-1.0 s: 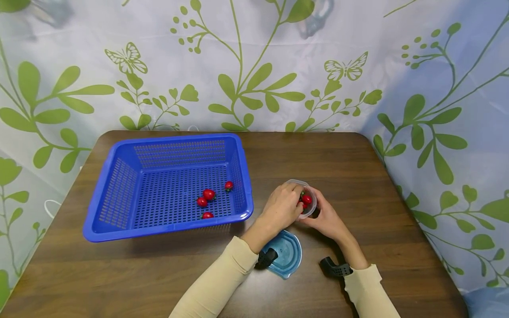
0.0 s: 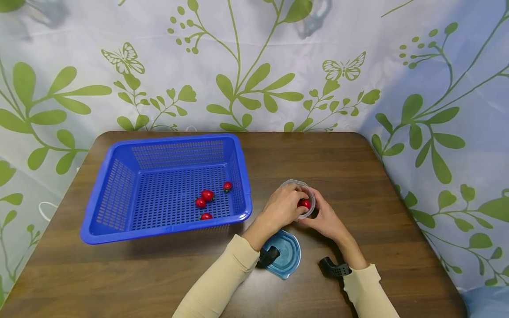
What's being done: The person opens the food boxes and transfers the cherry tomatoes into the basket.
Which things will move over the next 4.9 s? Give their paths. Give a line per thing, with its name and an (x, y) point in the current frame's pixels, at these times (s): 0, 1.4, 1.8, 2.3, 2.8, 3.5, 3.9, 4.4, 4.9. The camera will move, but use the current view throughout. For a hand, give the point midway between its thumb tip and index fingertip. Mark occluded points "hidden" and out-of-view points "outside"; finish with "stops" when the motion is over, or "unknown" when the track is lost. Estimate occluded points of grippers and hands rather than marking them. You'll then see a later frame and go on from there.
red cherry tomato: (305, 203) (305, 199) (303, 196) (304, 201) (305, 202) (303, 195) (303, 191) (296, 183) (284, 177)
left hand: (312, 205) (311, 200) (309, 198) (311, 203) (311, 204) (309, 197) (308, 194) (301, 186) (289, 180)

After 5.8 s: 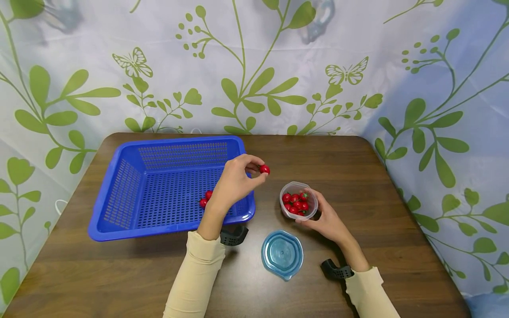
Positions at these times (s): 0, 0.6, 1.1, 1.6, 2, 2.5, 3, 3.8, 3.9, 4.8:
red cherry tomato: (264, 169) (249, 165) (242, 163) (238, 163) (230, 163) (230, 168) (228, 202) stops
left hand: (268, 172) (251, 166) (247, 165) (241, 164) (234, 165) (233, 166) (235, 165) (256, 167) (260, 169) (287, 179)

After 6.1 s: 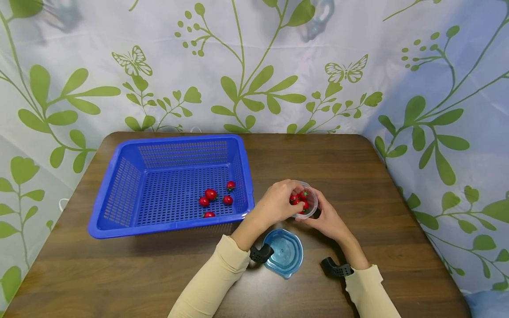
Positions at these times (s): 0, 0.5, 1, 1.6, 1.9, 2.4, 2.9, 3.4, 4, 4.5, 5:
red cherry tomato: hidden hidden hidden hidden hidden hidden (306, 201) (301, 196) (289, 184) (278, 176) (266, 170)
left hand: (307, 198) (306, 202) (306, 204) (307, 204) (307, 205) (308, 204) (315, 200) (314, 196) (298, 183) (286, 176) (273, 169)

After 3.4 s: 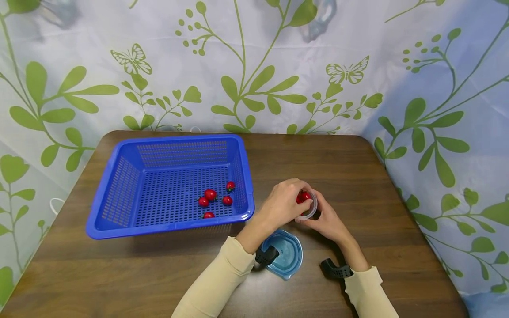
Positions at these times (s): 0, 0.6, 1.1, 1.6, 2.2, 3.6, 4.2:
red cherry tomato: (301, 197) (290, 184) (279, 177) (267, 170) (249, 164) (223, 216) (223, 216)
left hand: (314, 197) (299, 184) (287, 177) (273, 169) (256, 163) (247, 162) (261, 168)

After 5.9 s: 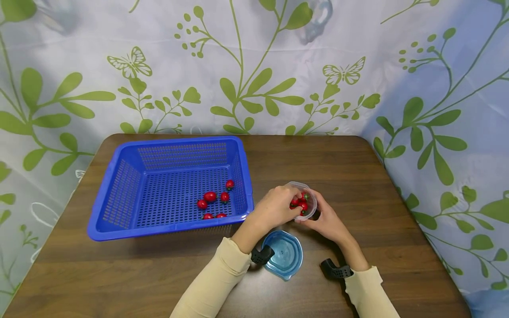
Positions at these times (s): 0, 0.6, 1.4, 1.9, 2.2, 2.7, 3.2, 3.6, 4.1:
red cherry tomato: hidden hidden hidden (300, 210) (302, 211) (304, 209) (301, 202) (290, 193) (279, 185)
left hand: (305, 204) (305, 213) (308, 214) (310, 213) (311, 214) (311, 212) (306, 204) (297, 196) (286, 187)

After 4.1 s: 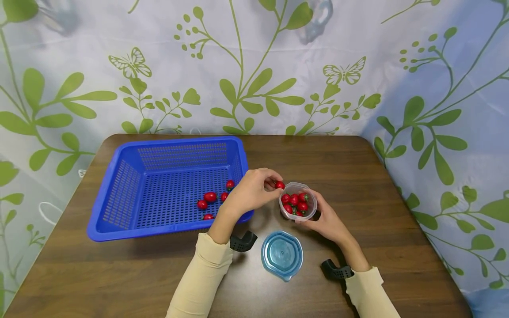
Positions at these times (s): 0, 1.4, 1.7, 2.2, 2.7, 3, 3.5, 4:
red cherry tomato: (279, 185) (247, 171) (242, 170) (236, 171) (233, 177) (231, 198) stops
left hand: (286, 188) (252, 173) (248, 171) (239, 172) (237, 173) (237, 173) (248, 171) (268, 175)

